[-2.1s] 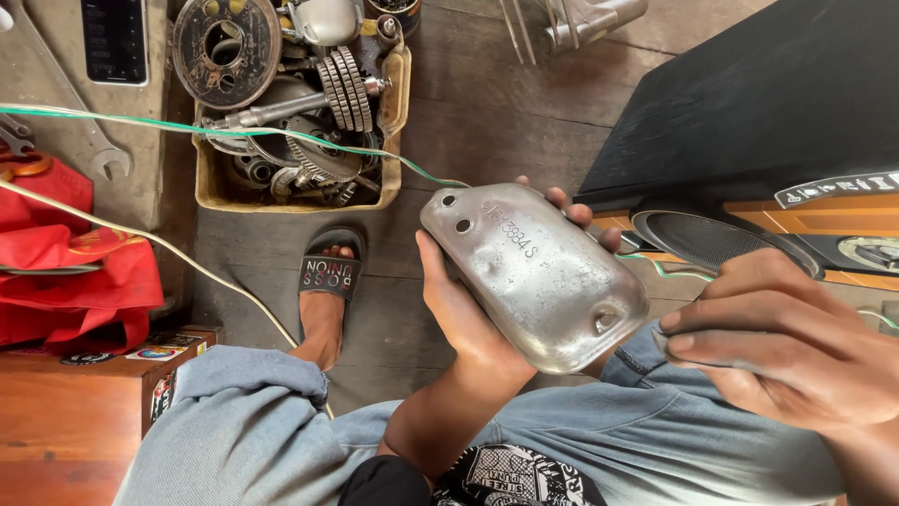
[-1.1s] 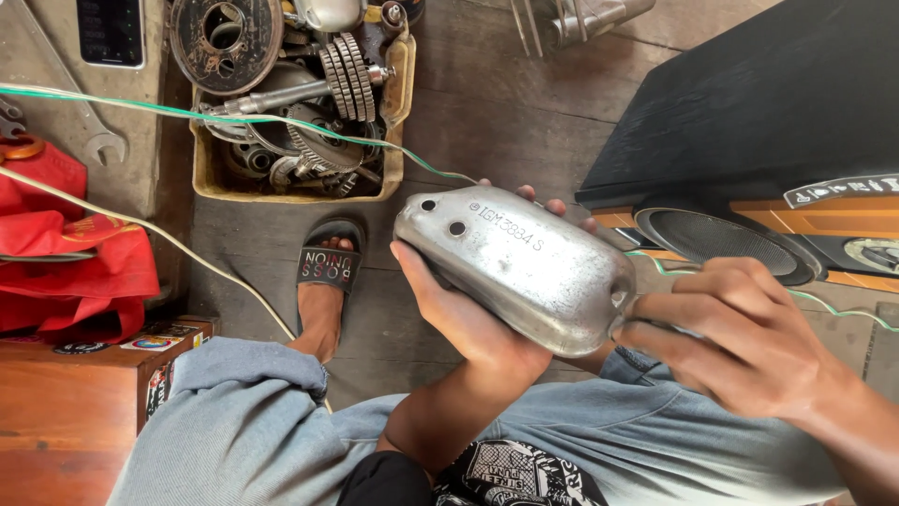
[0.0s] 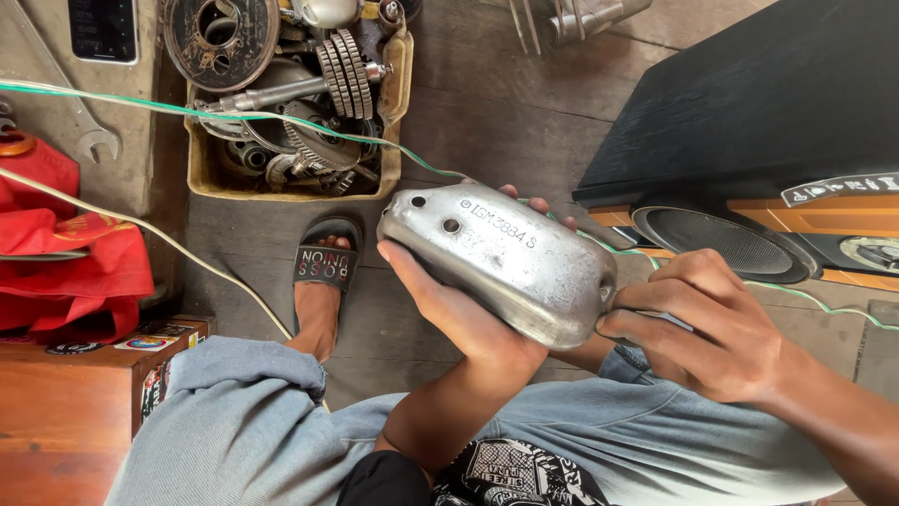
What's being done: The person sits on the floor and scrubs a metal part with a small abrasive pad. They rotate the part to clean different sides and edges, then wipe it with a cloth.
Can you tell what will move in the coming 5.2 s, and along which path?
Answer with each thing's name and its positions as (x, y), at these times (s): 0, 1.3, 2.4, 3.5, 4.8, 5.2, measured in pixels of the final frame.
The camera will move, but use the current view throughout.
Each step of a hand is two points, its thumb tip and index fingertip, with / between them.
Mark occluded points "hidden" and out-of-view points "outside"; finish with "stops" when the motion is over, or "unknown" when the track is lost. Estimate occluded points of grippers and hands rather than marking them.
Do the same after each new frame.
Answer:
silver metal cover with holes: (500, 264) (531, 269) (528, 266) (578, 290) (510, 270) (524, 266)
small dark abrasive pad: (624, 315) hidden (716, 261) (596, 237) (569, 279) (565, 269)
left hand: (381, 252)/(466, 182) (419, 223)/(511, 180) (398, 217)/(500, 154) (478, 220)/(582, 196) (396, 245)/(480, 178) (418, 229)/(505, 165)
right hand: (634, 323)/(609, 319) (638, 322)/(635, 330) (691, 257)/(691, 244) (636, 457)/(602, 255) (637, 471)/(583, 308) (631, 482)/(572, 299)

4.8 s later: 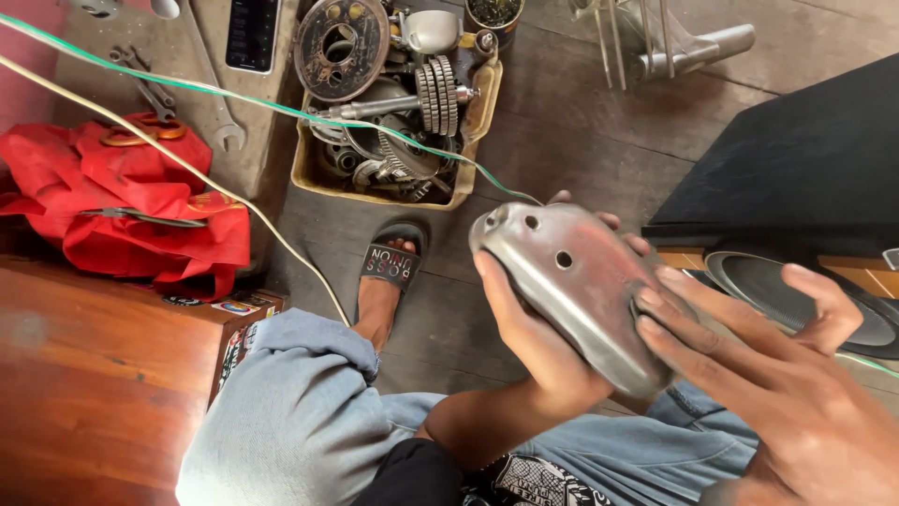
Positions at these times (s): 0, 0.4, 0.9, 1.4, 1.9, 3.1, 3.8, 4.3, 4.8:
silver metal cover with holes: (580, 292) (594, 290) (598, 240) (642, 152) (629, 233) (598, 263) (624, 308) (652, 335) (663, 345)
small dark abrasive pad: (638, 308) (634, 297) (648, 213) (704, 165) (662, 228) (626, 261) (690, 277) hidden hidden
left hand: (477, 255)/(562, 205) (499, 243)/(587, 196) (494, 185)/(598, 141) (510, 83)/(677, 58) (541, 155)/(665, 147) (528, 238)/(627, 185) (561, 308)/(639, 220) (619, 366)/(690, 250) (646, 398)/(680, 250)
right hand: outside/(648, 337) outside/(639, 327) (636, 369)/(650, 230) (637, 283)/(713, 163) (646, 322)/(664, 234) (659, 365)/(635, 278) (666, 403)/(681, 270) (651, 435)/(675, 288) (673, 449)/(671, 305)

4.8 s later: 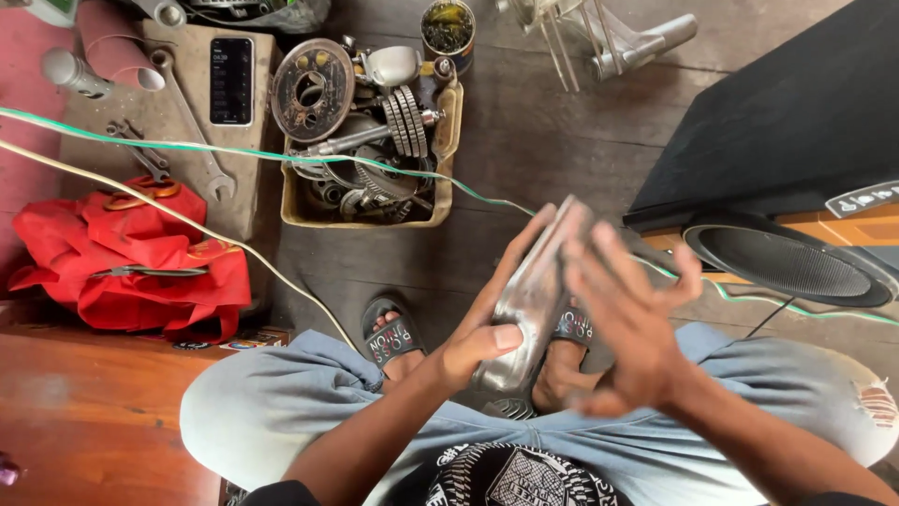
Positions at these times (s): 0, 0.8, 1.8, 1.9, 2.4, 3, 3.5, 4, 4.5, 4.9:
silver metal cover with holes: (534, 299) (558, 308) (548, 309) (553, 309) (549, 314) stops
left hand: (509, 345)/(552, 214) (556, 373)/(589, 269) (545, 375)/(581, 281) (541, 379)/(583, 292) (534, 371)/(582, 293) (534, 366)/(574, 284) (538, 373)/(582, 292) stops
right hand: (571, 395)/(562, 266) (601, 371)/(588, 268) (586, 409)/(572, 292) (584, 411)/(570, 307) (579, 389)/(565, 285) (578, 391)/(565, 286) (578, 400)/(561, 292) (571, 382)/(557, 283) (575, 401)/(556, 289) (586, 365)/(564, 273)

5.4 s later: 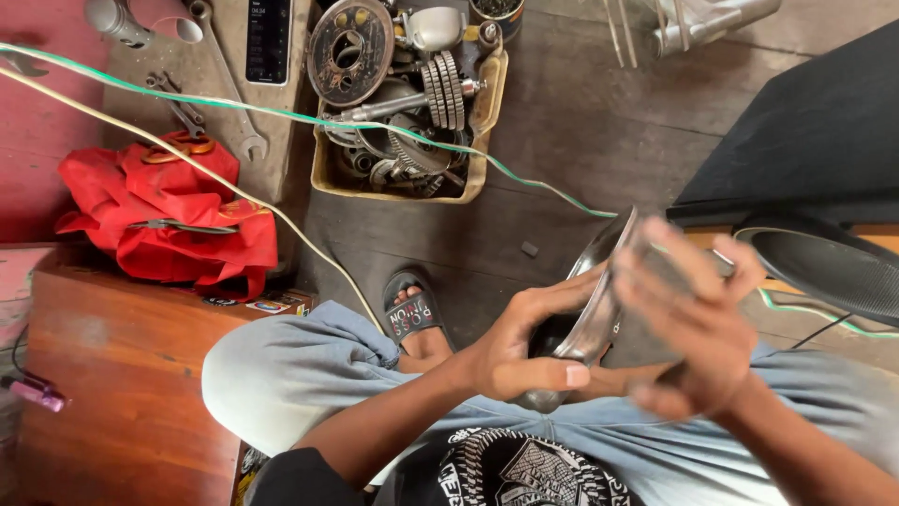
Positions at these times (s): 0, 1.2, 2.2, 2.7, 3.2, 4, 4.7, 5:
silver metal cover with holes: (586, 306) (587, 315) (588, 311) (569, 309) (547, 293) stops
small dark abrasive pad: hidden hidden (628, 266) (609, 278) (592, 289) (604, 276) (566, 312) (585, 292)
left hand: (570, 380)/(628, 282) (564, 391)/(625, 310) (551, 377)/(619, 295) (528, 347)/(580, 317) (486, 284)/(543, 268) (476, 270)/(550, 246) stops
right hand: (632, 390)/(609, 281) (622, 420)/(603, 308) (619, 369)/(620, 280) (598, 355)/(608, 284) (588, 401)/(580, 302) (595, 389)/(585, 296) (568, 422)/(562, 327) (586, 399)/(574, 310)

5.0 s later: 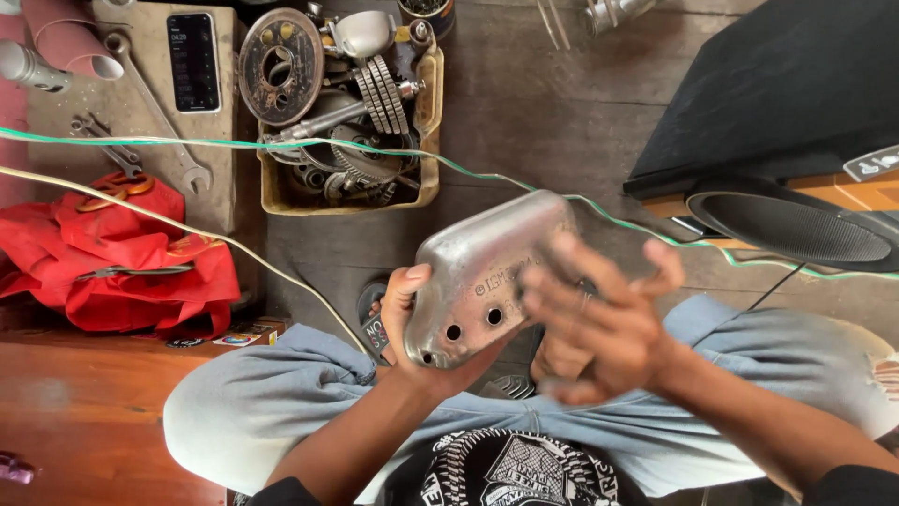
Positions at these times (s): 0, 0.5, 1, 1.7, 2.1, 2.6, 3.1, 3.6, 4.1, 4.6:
left hand: (415, 273)/(490, 240) (415, 274)/(486, 239) (413, 280)/(489, 236) (400, 266)/(467, 236) (408, 268)/(477, 239) (416, 275)/(482, 239) (417, 275)/(483, 242) (422, 280)/(490, 245) (406, 278)/(469, 234) (406, 268)/(469, 233)
right hand: (541, 385)/(519, 298) (537, 375)/(524, 289) (541, 393)/(525, 291) (538, 388)/(520, 294) (546, 397)/(526, 291) (545, 384)/(525, 282) (542, 377)/(521, 287) (534, 381)/(518, 290) (532, 376)/(517, 289) (528, 371)/(516, 285)

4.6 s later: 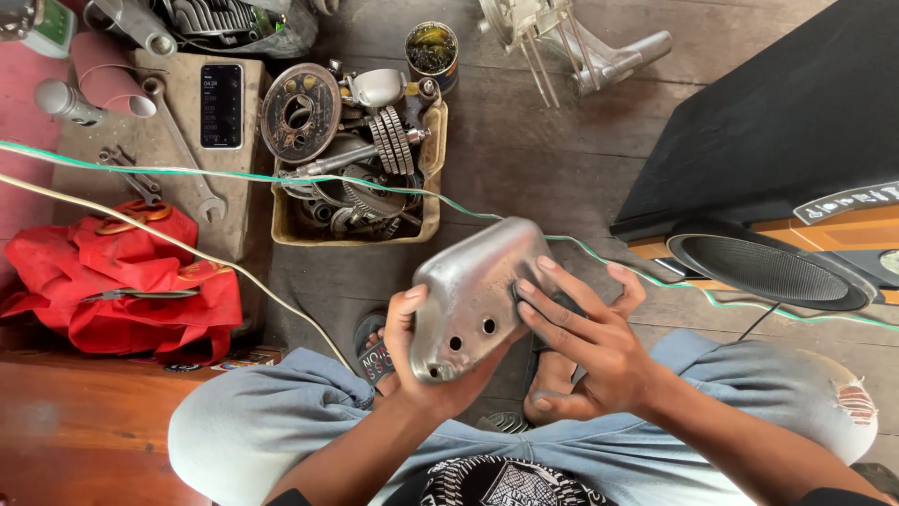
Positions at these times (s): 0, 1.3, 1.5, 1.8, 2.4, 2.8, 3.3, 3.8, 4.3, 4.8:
silver metal cover with holes: (482, 298) (491, 306) (488, 305) (487, 305) (486, 302) (496, 314) (493, 308) stops
left hand: (416, 292)/(474, 263) (425, 299)/(489, 265) (422, 297)/(487, 263) (421, 297)/(484, 264) (420, 297)/(479, 262) (433, 309)/(488, 281) (426, 309)/(486, 270) (429, 303)/(488, 269) (426, 309)/(482, 270) (426, 316)/(476, 274)

